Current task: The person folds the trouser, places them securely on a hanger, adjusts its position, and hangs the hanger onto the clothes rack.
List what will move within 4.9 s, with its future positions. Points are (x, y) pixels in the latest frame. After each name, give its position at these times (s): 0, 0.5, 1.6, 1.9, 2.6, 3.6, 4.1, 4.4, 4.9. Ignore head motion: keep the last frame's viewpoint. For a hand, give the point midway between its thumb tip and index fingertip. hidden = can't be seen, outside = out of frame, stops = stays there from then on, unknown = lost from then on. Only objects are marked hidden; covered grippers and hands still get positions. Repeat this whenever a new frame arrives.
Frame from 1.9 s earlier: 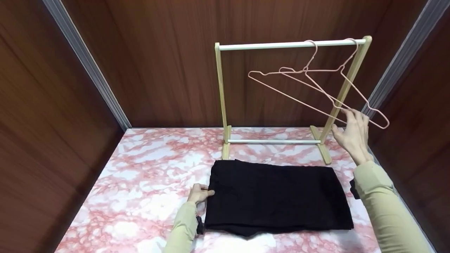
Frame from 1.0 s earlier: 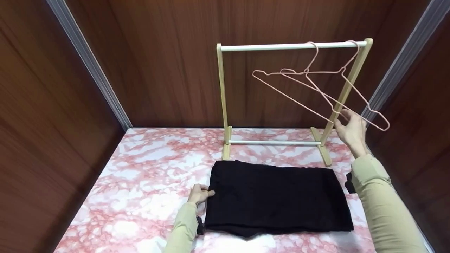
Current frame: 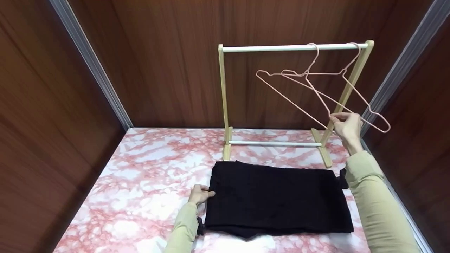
pink wire hanger: (304, 91) (303, 85) (281, 144) (275, 155) (268, 171) (262, 175) (252, 174) (249, 176) (255, 180)
right hand: (334, 114) (327, 119) (296, 179) (288, 187) (271, 204) (262, 206) (253, 206) (251, 208) (254, 210)

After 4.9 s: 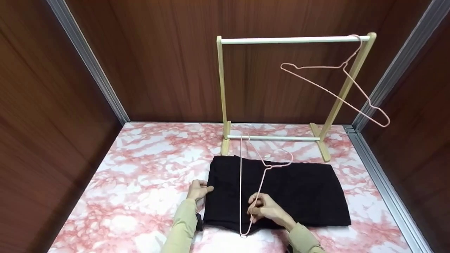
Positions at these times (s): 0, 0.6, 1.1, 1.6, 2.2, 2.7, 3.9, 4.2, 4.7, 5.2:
pink wire hanger: (253, 174) (251, 174) (250, 177) (250, 178) (253, 179) (257, 178) (263, 179) (264, 179) (268, 182) (270, 182)
black trousers: (276, 194) (276, 194) (276, 194) (276, 194) (278, 194) (282, 193) (288, 194) stops
left hand: (214, 184) (215, 184) (214, 184) (214, 182) (220, 176) (228, 172) (258, 173) (265, 176) (269, 183) (267, 190)
right hand: (252, 205) (255, 199) (255, 197) (258, 194) (261, 194) (266, 194) (270, 194) (272, 195) (276, 197) (277, 199)

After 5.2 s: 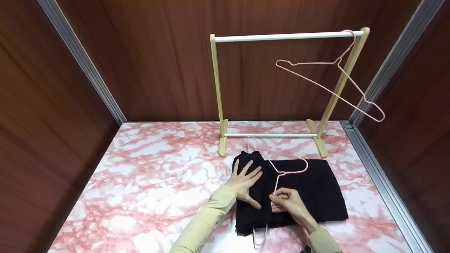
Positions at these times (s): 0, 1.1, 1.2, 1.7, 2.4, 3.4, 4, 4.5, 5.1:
pink wire hanger: (266, 179) (266, 181) (266, 181) (266, 180) (266, 180) (253, 179) (239, 181) stops
left hand: (264, 187) (268, 189) (268, 190) (268, 190) (269, 191) (242, 164) (235, 168) (233, 168) (230, 166)
right hand: (274, 195) (274, 195) (274, 195) (274, 195) (274, 194) (259, 182) (268, 176) (263, 171) (261, 169)

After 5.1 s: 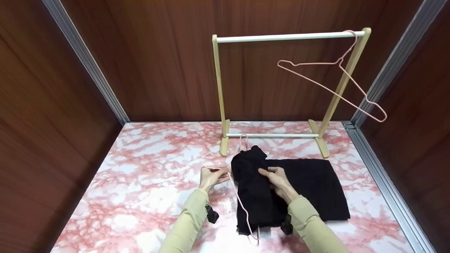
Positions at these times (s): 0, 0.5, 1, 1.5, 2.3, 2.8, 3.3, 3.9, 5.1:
pink wire hanger: (239, 179) (240, 178) (237, 178) (234, 179) (228, 179) stops
black trousers: (286, 190) (285, 187) (280, 183) (276, 182) (266, 174) (267, 174) (272, 178) (269, 186) (269, 186)
left hand: (231, 166) (231, 166) (226, 167) (223, 167) (217, 167) stops
right hand: (263, 169) (261, 160) (257, 152) (257, 148) (270, 143) (283, 146) (293, 155) (292, 172) (290, 170)

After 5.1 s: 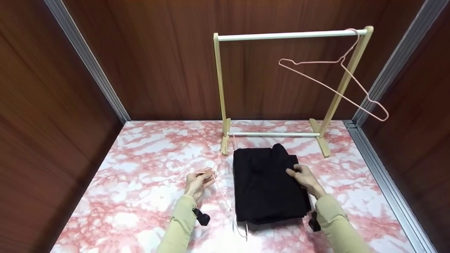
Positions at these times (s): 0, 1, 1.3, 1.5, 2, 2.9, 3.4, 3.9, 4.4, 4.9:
pink wire hanger: (226, 180) (229, 180) (228, 180) (229, 179) (229, 179) (228, 180) (229, 181) (228, 182) (230, 178) (234, 175)
right hand: (291, 168) (304, 175) (307, 177) (308, 177) (283, 173) (267, 174) (255, 174) unknown

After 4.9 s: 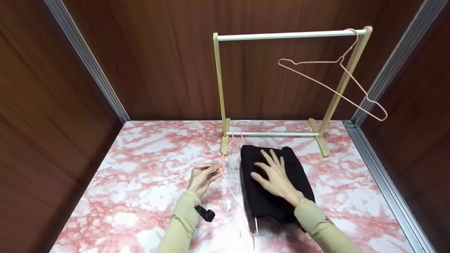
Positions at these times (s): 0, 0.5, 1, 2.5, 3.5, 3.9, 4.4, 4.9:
pink wire hanger: (233, 174) (241, 167) (252, 159) (259, 121) (272, 96) (281, 89) (281, 82) (283, 80)
black trousers: (276, 184) (280, 182) (281, 176) (259, 161) (278, 147) (286, 140) (283, 134) (285, 125)
left hand: (222, 162) (230, 154) (241, 143) (259, 98) (271, 78) (280, 75) (275, 70) (266, 79)
right hand: (257, 167) (248, 171) (250, 166) (271, 122) (294, 98) (302, 94) (300, 84) (301, 81)

